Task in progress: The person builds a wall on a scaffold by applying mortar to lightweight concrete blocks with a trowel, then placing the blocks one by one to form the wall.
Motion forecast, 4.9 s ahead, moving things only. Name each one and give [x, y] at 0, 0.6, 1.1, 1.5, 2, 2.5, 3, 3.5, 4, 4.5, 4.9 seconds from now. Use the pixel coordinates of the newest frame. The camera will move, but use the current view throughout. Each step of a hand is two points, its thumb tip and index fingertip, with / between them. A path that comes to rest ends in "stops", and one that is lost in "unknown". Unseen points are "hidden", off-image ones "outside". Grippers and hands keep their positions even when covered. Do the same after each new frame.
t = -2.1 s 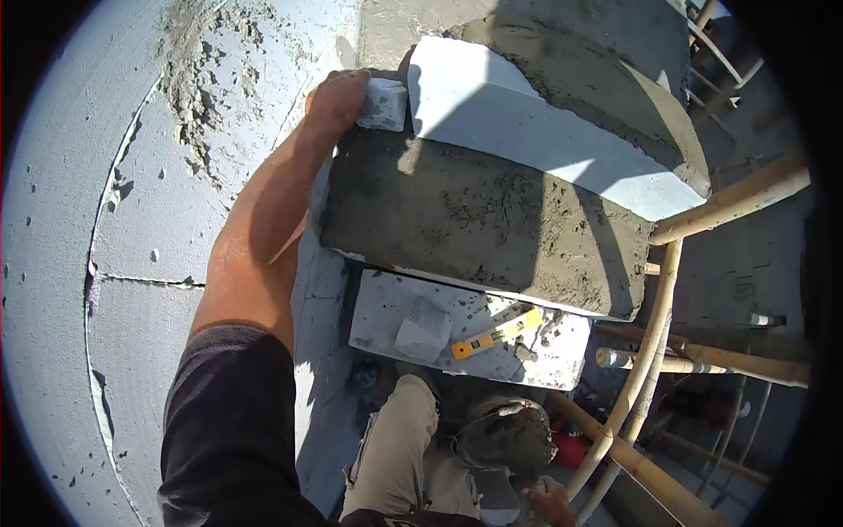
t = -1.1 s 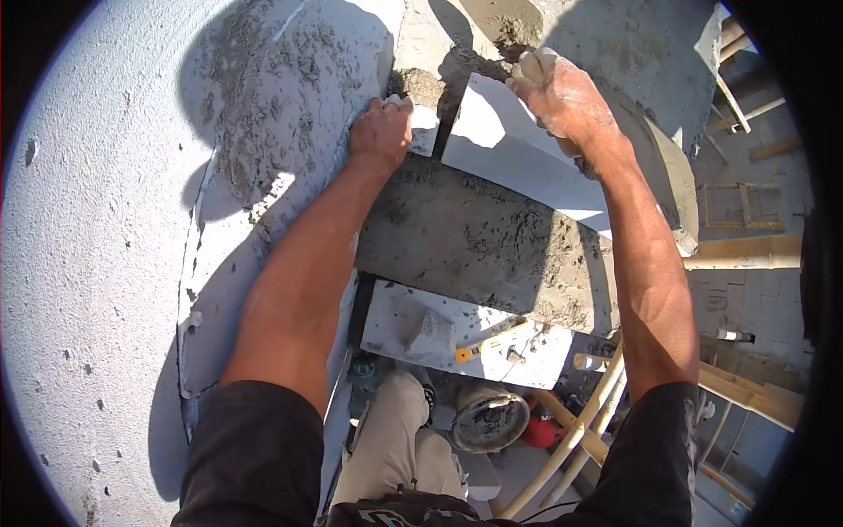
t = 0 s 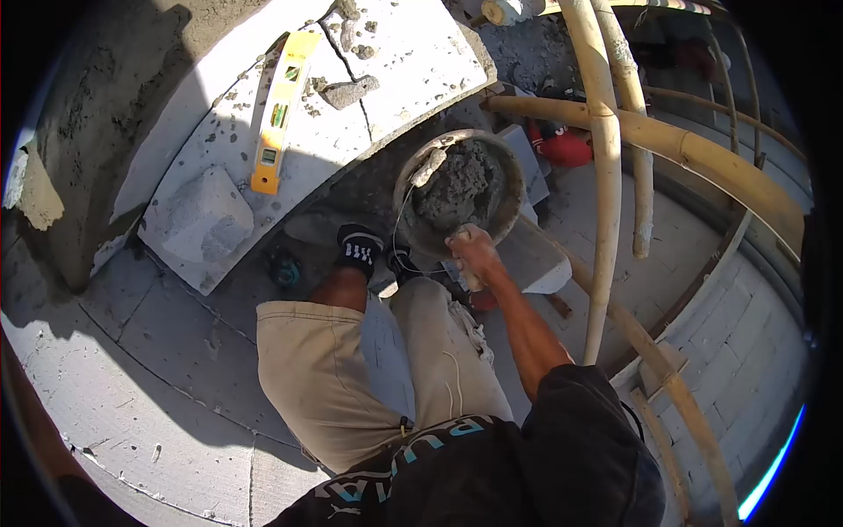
steel trowel with wooden handle: [460, 211] [471, 217] [539, 240] hidden hidden hidden hidden hidden hidden outside [500, 224]
right hand: [446, 234]/[454, 235] [457, 252]/[464, 254] [541, 319]/[555, 303] unknown

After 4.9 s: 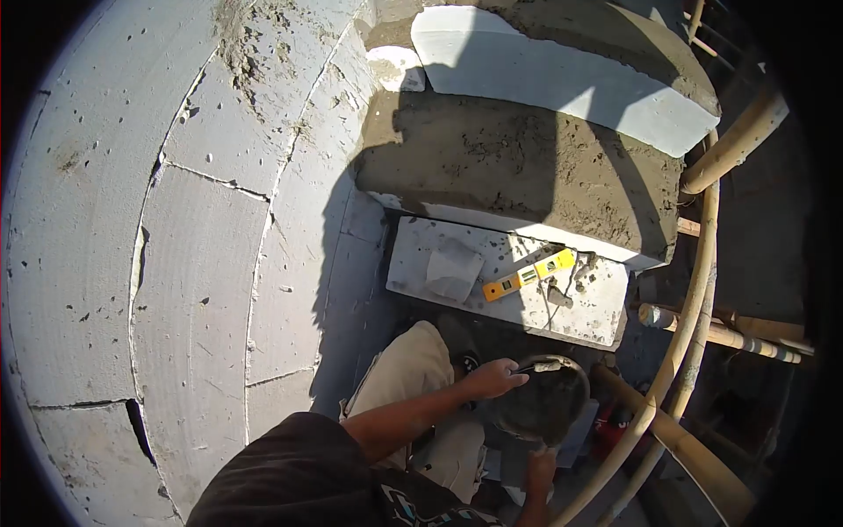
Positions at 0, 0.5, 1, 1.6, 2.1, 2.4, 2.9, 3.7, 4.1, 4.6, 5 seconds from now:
steel trowel with wooden handle: [549, 424] [533, 408] [531, 414] [539, 396] [552, 416] [566, 439] [560, 294] outside outside outside outside
left hand: [526, 374]/[513, 361] [523, 373]/[510, 364] [521, 371]/[512, 369] [521, 368]/[510, 368] [514, 372]/[499, 362] [473, 292]/[475, 283] [358, 69]/[380, 96] [365, 58]/[391, 78] [365, 52]/[388, 76] [367, 51]/[391, 77] [380, 51]/[395, 76]
right hand: [533, 451]/[541, 450] [527, 426]/[532, 425] [528, 427]/[523, 434] [523, 403]/[522, 407] [530, 436]/[531, 441] [539, 470]/[541, 473] [548, 366]/[565, 372] outside outside outside outside

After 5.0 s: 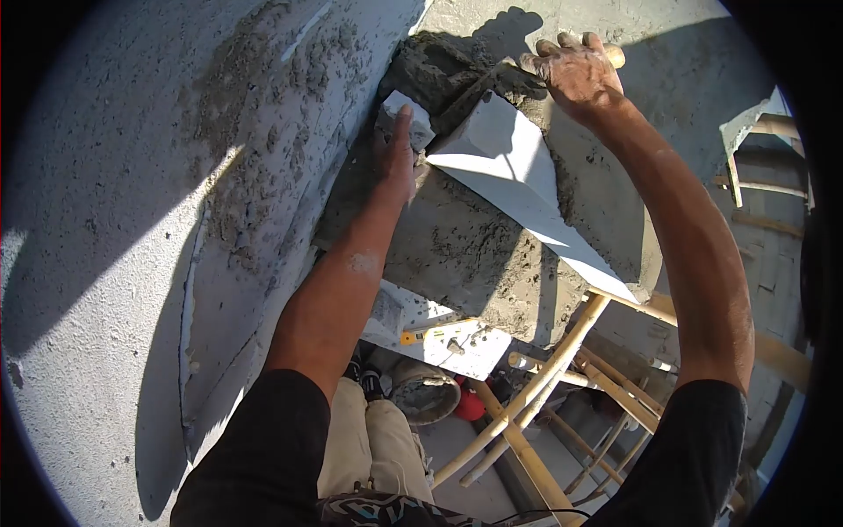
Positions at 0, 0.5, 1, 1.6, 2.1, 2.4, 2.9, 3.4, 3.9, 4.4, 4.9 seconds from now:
steel trowel with wooden handle: [494, 79] [483, 71] [620, 73] [435, 131] [469, 133] [484, 142] [426, 166] [469, 232] [447, 366] [441, 371] [443, 380]
left hand: [404, 111]/[393, 121] [408, 111]/[391, 120] [372, 113]/[383, 131] [375, 111]/[386, 130] [378, 112]/[390, 131] [375, 116]/[390, 131] [368, 121]/[388, 132] [367, 127]/[389, 138] [384, 95]/[392, 132] [375, 113]/[391, 143] [376, 106]/[389, 133]
right hand: [555, 64]/[534, 55] [562, 42]/[537, 32] [604, 128]/[612, 108] [429, 199]/[448, 188] [437, 193]/[453, 182] [441, 198]/[458, 185] [440, 212]/[450, 197] [441, 291]/[455, 287] [427, 405]/[441, 395] [423, 409]/[435, 403] [427, 415]/[436, 410]

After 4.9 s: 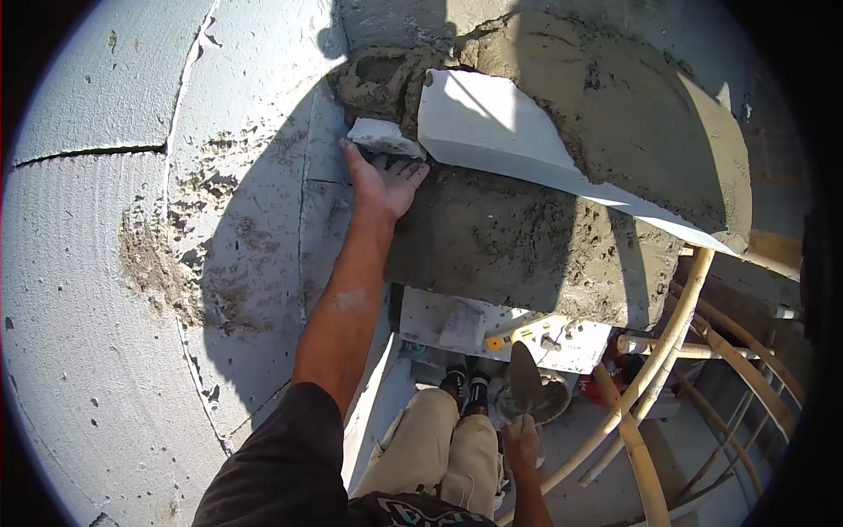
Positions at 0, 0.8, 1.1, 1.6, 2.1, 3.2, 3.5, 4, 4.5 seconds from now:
steel trowel with wooden handle: [524, 386] [518, 386] [516, 391] [528, 424] [548, 423] [540, 409] [523, 401] [527, 408] [539, 423]
left hand: [342, 143]/[388, 152] [340, 139]/[389, 151] [336, 143]/[385, 151] [337, 145]/[377, 156] [506, 415]/[500, 398] [534, 391]/[534, 367] [532, 389]/[533, 374] [528, 394]/[530, 377] [500, 395]/[499, 375]
right hand: [506, 425]/[518, 419] [499, 426]/[515, 418] [497, 430]/[513, 423] [505, 453]/[517, 452] [539, 433]/[543, 433] [526, 419]/[526, 421] [517, 402]/[514, 401] [516, 412]/[511, 413] [526, 444]/[530, 443]

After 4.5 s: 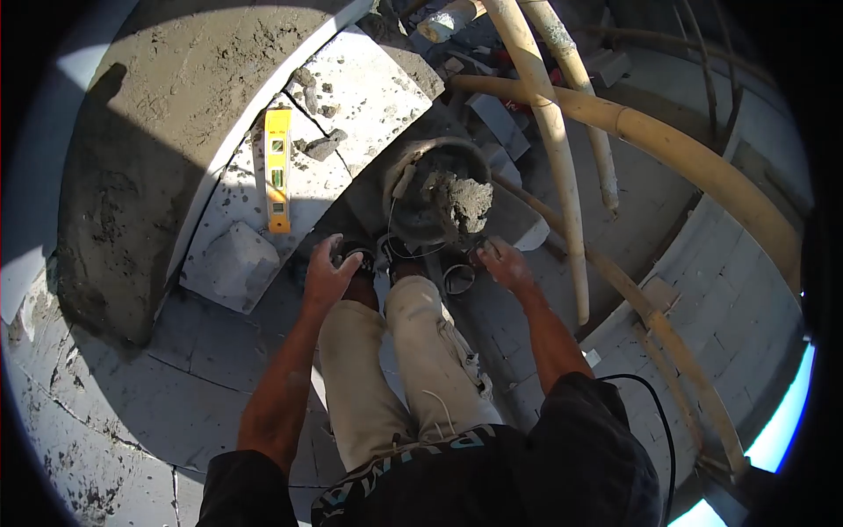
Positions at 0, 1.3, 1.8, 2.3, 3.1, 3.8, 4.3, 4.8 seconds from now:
steel trowel with wooden handle: [466, 213] hidden hidden hidden [379, 186] [434, 185] [455, 243] [499, 265]
round mortar bucket: [436, 192] [436, 192] [436, 192] [436, 192] [436, 192] [436, 192] [436, 189] [412, 258]
left hand: [359, 255]/[339, 236] [353, 453]/[357, 444] [379, 476]/[382, 464] [368, 482]/[370, 467] [292, 445]/[286, 419] [400, 216]/[367, 205] [423, 208]/[411, 194] [450, 329]/[431, 311]

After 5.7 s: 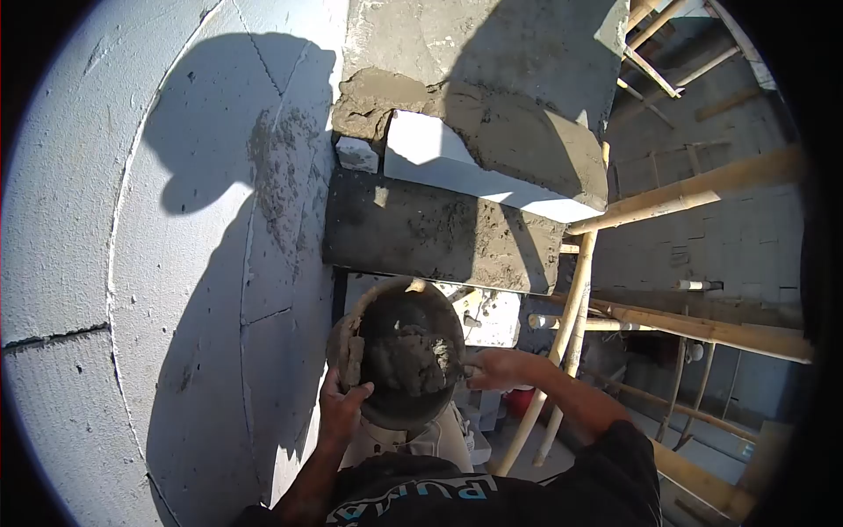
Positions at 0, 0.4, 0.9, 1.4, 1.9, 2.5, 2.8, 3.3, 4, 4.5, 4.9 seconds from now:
steel trowel with wooden handle: [428, 362] [458, 251] [384, 71] [351, 79] [432, 100] [355, 90] [439, 99] [460, 105] [487, 347] [448, 389] [450, 376]
round mortar bucket: [398, 353] [379, 351] [369, 373] [373, 374] [373, 371] [369, 375] [377, 372] [407, 376] [440, 375] [439, 383] [425, 387]
left hand: [371, 387]/[361, 367] [363, 387]/[349, 375] [357, 412]/[343, 411] [360, 416]/[346, 415] [358, 414]/[345, 410] [354, 418]/[341, 412] [359, 417]/[347, 407] [385, 426]/[370, 412] [422, 417]/[408, 413] [425, 423]/[410, 415] [415, 428]/[398, 419]
right hand: [469, 386]/[465, 373] [490, 268]/[508, 273] [420, 87]/[427, 86] [349, 83]/[354, 90] [439, 104]/[435, 108] [359, 111]/[363, 110] [439, 103]/[439, 110] [457, 112]/[459, 121] [517, 366]/[517, 350] [482, 392]/[475, 377] [485, 378]/[482, 361]

